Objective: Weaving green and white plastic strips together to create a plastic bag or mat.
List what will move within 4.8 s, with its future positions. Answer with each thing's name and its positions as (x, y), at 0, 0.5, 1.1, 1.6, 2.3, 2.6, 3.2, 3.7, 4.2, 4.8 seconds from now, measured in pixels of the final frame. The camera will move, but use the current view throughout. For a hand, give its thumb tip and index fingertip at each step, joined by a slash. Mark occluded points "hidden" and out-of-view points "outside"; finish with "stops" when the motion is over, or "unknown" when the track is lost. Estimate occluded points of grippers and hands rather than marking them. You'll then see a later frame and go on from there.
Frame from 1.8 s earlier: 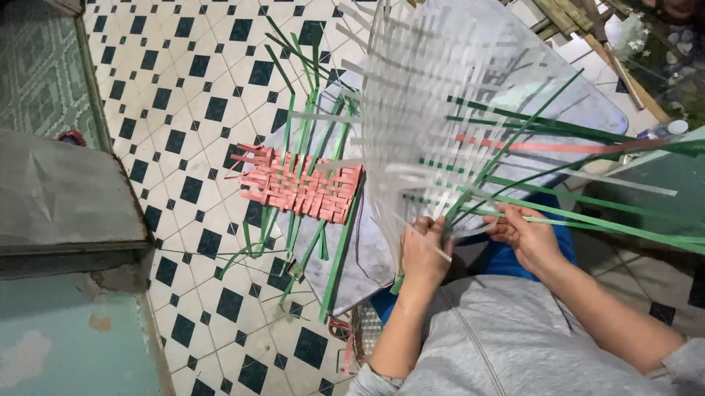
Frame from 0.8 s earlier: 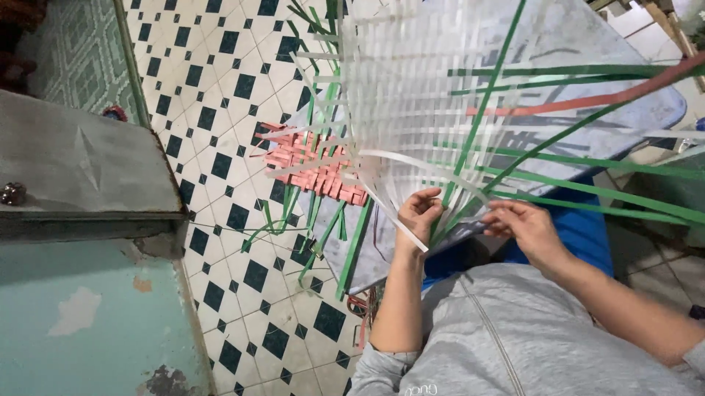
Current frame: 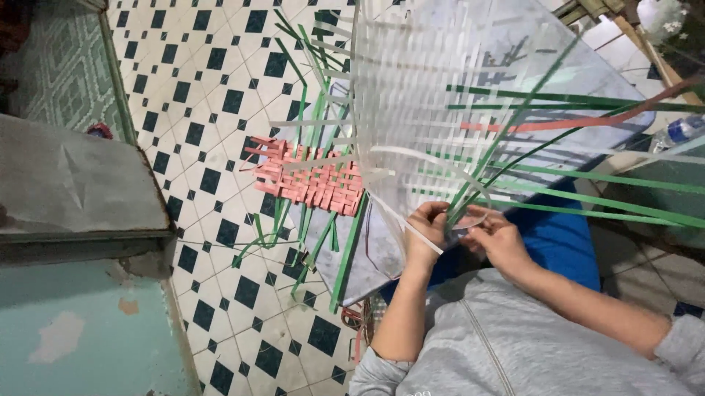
white and green woven plastic mat: (426, 119) (429, 119) (438, 120) (438, 119) (447, 121) (462, 113) (458, 107) (452, 114) (446, 120) (447, 125)
left hand: (445, 215)/(449, 206) (452, 209)/(453, 208) (449, 226)/(453, 209) (459, 217)/(452, 206) (482, 216)/(483, 213) (458, 203)/(457, 195) (458, 205)/(459, 204) (444, 222)/(454, 198) (425, 228)/(427, 201) (454, 227)/(465, 214)
right hand: (471, 227)/(471, 207) (474, 225)/(470, 211) (480, 205)/(486, 213) (485, 196)/(476, 190) (485, 205)/(471, 188) (486, 206)/(470, 192) (484, 205)/(477, 190) (464, 267)/(461, 264) (512, 230)/(507, 223) (470, 268)/(465, 261)

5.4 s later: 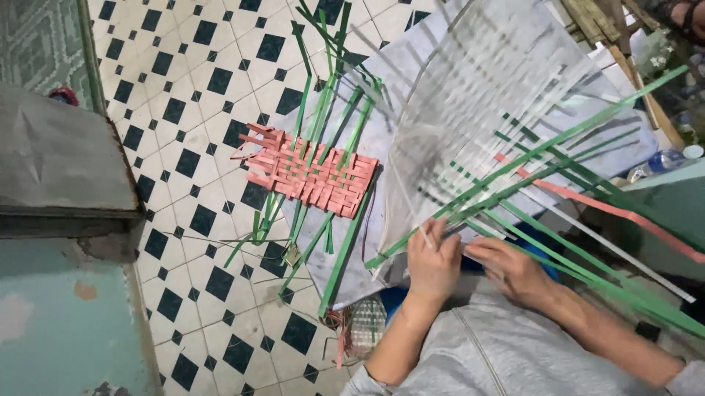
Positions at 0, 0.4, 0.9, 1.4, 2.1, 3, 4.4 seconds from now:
left hand: (459, 237)/(458, 237) (475, 237)/(470, 234) (475, 237)/(475, 223) (467, 232)/(470, 213) (476, 227)/(475, 217) (482, 219)/(483, 211) (476, 220)/(483, 220)
right hand: (484, 267)/(465, 249) (491, 264)/(484, 237) (504, 249)/(484, 246) (501, 258)/(494, 249) (509, 233)/(508, 223) (502, 244)/(500, 242) (545, 208)/(536, 193)

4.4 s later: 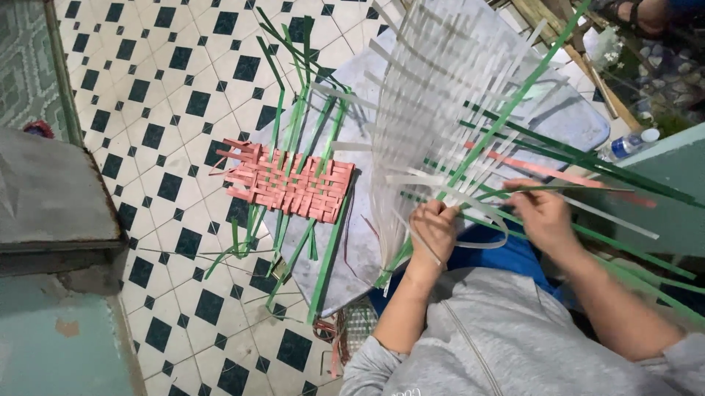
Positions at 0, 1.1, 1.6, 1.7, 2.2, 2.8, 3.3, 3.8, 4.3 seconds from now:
right hand: (513, 195)/(504, 182) (489, 248)/(485, 232) (499, 248)/(505, 220) (499, 248)/(507, 218) (491, 241)/(504, 202) (520, 209)/(508, 212) (501, 226)/(503, 203) (484, 206)/(488, 201) (478, 221)/(505, 192)

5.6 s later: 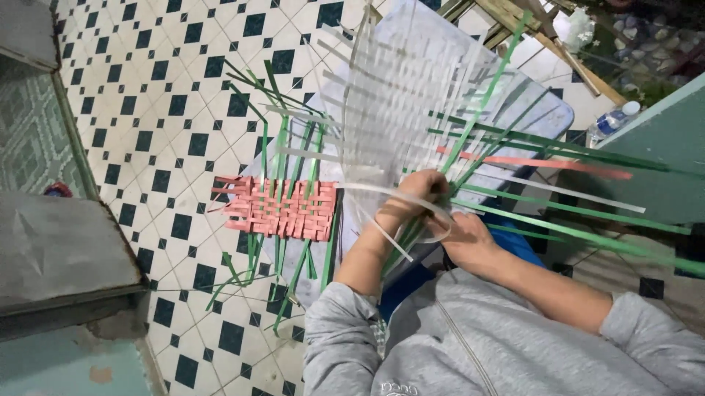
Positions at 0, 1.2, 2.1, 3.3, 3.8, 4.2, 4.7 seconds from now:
left hand: (439, 195)/(445, 191) (459, 211)/(468, 199) (470, 207)/(478, 194) (476, 193)/(475, 190) (472, 192)/(470, 187) stops
right hand: (430, 230)/(438, 232) (477, 201)/(455, 209) (436, 248)/(439, 244) (456, 261)/(441, 235) (458, 259)/(440, 232) (459, 254)/(437, 230) (455, 238)/(434, 221)

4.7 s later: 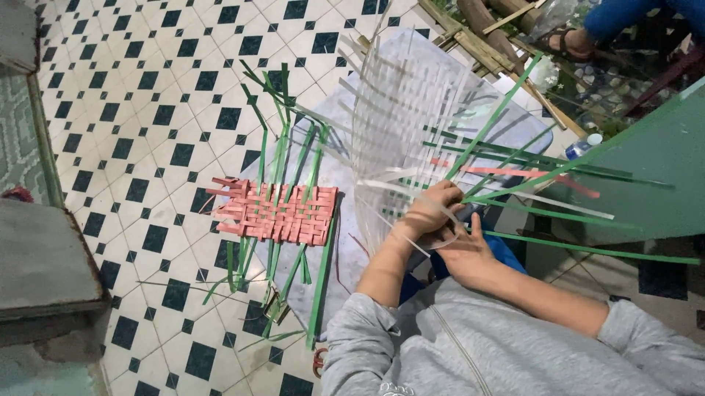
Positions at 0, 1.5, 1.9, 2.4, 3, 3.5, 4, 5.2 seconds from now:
left hand: (463, 204)/(459, 202) (462, 202)/(460, 197) (460, 199)/(461, 195) (462, 208)/(462, 198) (432, 211)/(429, 198) (435, 201)/(425, 191) (443, 199)/(425, 192) (439, 191)/(437, 184)
right hand: (448, 245)/(428, 228) (443, 247)/(431, 227) (442, 251)/(432, 231) (441, 251)/(433, 231) (444, 255)/(431, 232) (443, 253)/(428, 225) (445, 259)/(433, 231) (449, 250)/(435, 227)

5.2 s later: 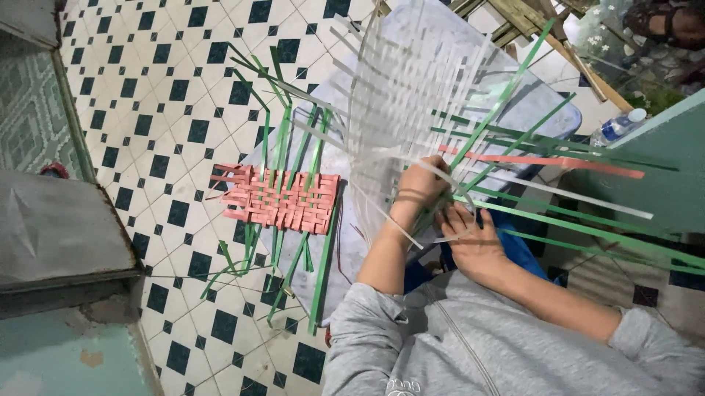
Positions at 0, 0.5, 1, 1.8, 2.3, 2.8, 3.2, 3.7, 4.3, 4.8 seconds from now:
left hand: (446, 183)/(445, 175) (446, 184)/(444, 174) (440, 213)/(429, 200) (440, 209)/(428, 203) (458, 173)/(460, 171) (481, 167)/(485, 164) (479, 183)/(492, 189) (490, 196)/(499, 193) (489, 197)/(500, 194) (494, 190)/(495, 180)
right hand: (456, 244)/(441, 220) (458, 263)/(446, 234) (464, 253)/(457, 220) (460, 250)/(453, 213) (459, 244)/(456, 217) (448, 230)/(464, 218) (483, 206)/(482, 203) (495, 201)/(478, 209) (451, 236)/(460, 235) (454, 240)/(462, 242)

